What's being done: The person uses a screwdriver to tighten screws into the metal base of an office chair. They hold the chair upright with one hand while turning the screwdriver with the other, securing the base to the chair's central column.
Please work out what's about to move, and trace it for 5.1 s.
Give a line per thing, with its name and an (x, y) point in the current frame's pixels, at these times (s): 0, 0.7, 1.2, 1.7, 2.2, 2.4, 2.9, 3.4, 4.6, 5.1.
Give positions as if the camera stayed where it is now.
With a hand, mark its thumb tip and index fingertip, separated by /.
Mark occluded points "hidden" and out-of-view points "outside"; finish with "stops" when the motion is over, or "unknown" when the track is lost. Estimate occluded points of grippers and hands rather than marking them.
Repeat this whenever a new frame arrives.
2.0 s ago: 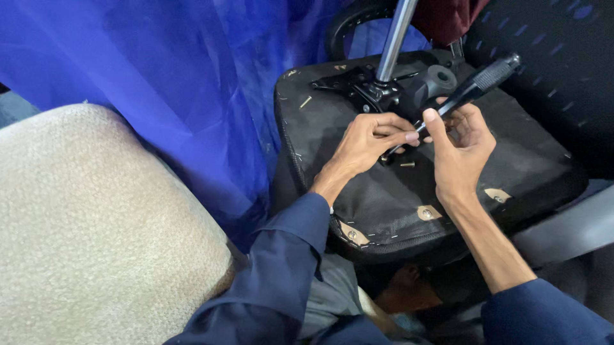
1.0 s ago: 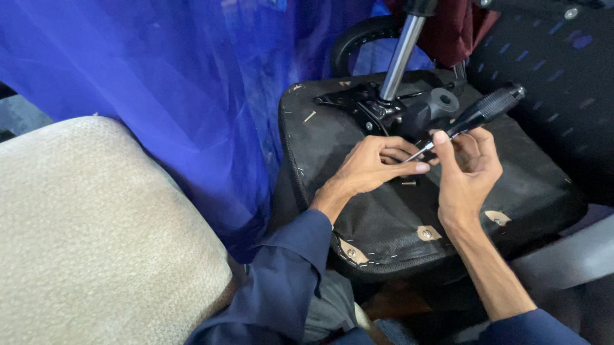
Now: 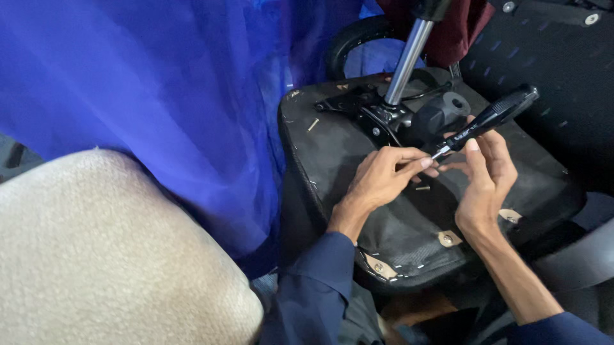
black-handled screwdriver: (472, 129) (477, 131) (474, 139) (478, 141) (479, 141) (479, 140) (478, 135) (479, 135) (470, 132) (472, 136)
left hand: (431, 160)/(436, 161) (439, 167)/(440, 161) (436, 168)/(432, 170) (435, 160)/(431, 150) (408, 197)/(415, 177) (447, 179)/(438, 156) (451, 178)/(441, 163) (441, 167)/(441, 165) (439, 171)/(433, 159) (430, 169)/(427, 161)
right hand: (472, 142)/(473, 121) (469, 141)/(467, 129) (471, 147)/(463, 128) (473, 145)/(474, 129) (466, 149)/(473, 130) (456, 151)/(480, 135) (459, 148)/(466, 136) (469, 149)/(469, 122) (455, 145)/(455, 132) (463, 144)/(460, 126)

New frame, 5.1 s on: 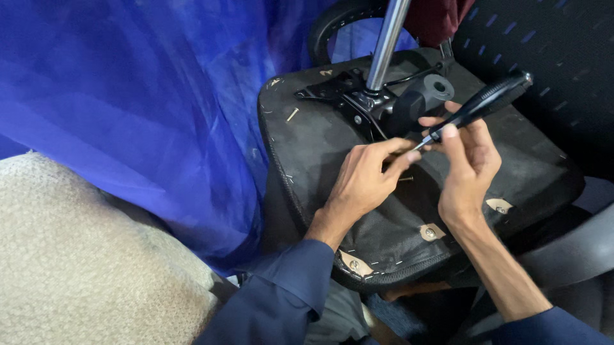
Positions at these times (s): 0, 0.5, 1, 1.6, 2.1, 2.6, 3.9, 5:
black-handled screwdriver: (460, 118) (454, 115) (458, 118) (446, 112) (446, 103) (452, 114) (454, 110) (449, 113)
right hand: (449, 127)/(447, 107) (453, 128)/(448, 107) (455, 129)/(456, 107) (444, 126)/(449, 97) (439, 117)/(436, 105) (441, 132)/(442, 108) (439, 132)/(437, 111) (438, 139)/(440, 113)

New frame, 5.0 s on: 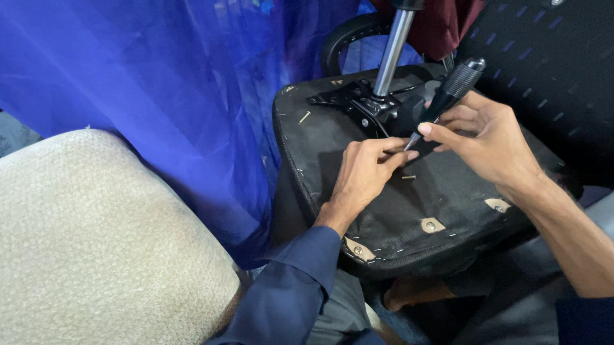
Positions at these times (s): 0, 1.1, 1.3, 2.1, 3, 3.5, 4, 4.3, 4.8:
left hand: (414, 154)/(411, 142) (378, 169)/(393, 133) (378, 168)/(395, 134) (401, 162)/(406, 153) (413, 153)/(406, 130) (410, 144)/(411, 137) (408, 142)/(415, 131) (385, 121)/(392, 117) (390, 130)/(395, 124)
right hand: (427, 131)/(429, 110) (433, 118)/(432, 108) (430, 120)/(430, 108) (427, 123)/(430, 95) (425, 121)/(432, 97) (428, 118)/(432, 89) (432, 116)/(439, 89) (441, 106)/(452, 81) (439, 105)/(454, 79)

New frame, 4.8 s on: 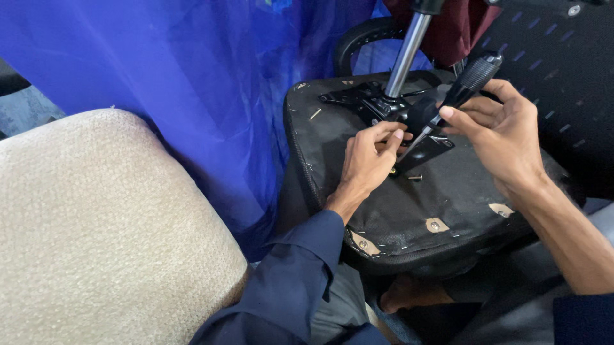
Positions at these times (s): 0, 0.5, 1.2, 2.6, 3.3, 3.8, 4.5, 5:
left hand: (400, 132)/(405, 126) (427, 151)/(417, 136) (414, 148)/(414, 145) (422, 149)/(420, 144) (420, 146)/(419, 141) (423, 150)/(419, 137) (420, 151)/(417, 144) (415, 149)/(414, 144)
right hand: (450, 109)/(466, 84) (440, 119)/(465, 90) (441, 115)/(443, 92) (439, 125)/(447, 101) (442, 118)/(453, 83) (441, 122)/(464, 84) (441, 116)/(445, 93) (439, 119)/(446, 93)

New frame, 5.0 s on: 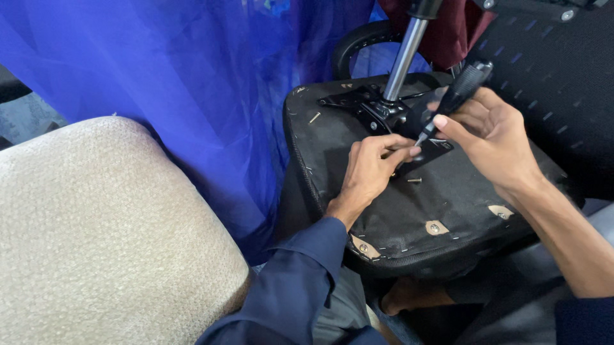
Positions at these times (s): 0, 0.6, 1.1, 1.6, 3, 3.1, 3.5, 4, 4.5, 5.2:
left hand: (413, 151)/(412, 145) (419, 148)/(420, 143) (416, 147)/(420, 141) (416, 150)/(418, 142) (418, 153)/(415, 143) (423, 157)/(415, 138) (423, 155)/(417, 140) (425, 159)/(415, 140) (424, 156)/(416, 136) (415, 156)/(414, 149)

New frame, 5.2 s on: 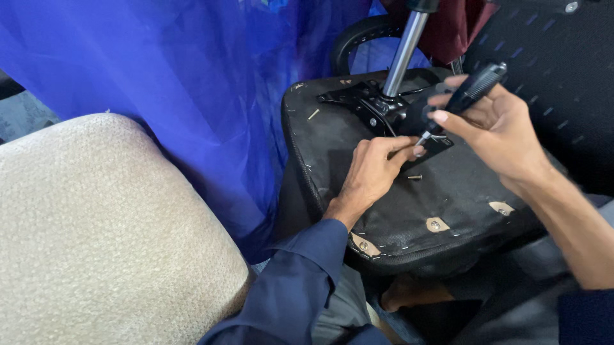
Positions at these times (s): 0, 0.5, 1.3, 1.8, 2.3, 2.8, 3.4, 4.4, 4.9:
black-handled screwdriver: (451, 108) (444, 103) (443, 103) (442, 102) (437, 103) (436, 102) (441, 107) (444, 98) (443, 99)
left hand: (415, 153)/(414, 146) (439, 137)/(419, 135) (424, 134)/(422, 135) (423, 144)/(417, 136) (415, 140)/(419, 137) (416, 136)/(419, 136) (418, 147)/(411, 141) (412, 121)/(420, 135) (427, 139)/(419, 133)
right hand: (440, 118)/(448, 83) (434, 114)/(442, 83) (446, 108)/(449, 70) (447, 103)/(447, 73) (444, 110)/(441, 78) (443, 104)/(442, 71) (442, 106)/(444, 77) (458, 90)/(463, 56) (457, 91)/(465, 56)

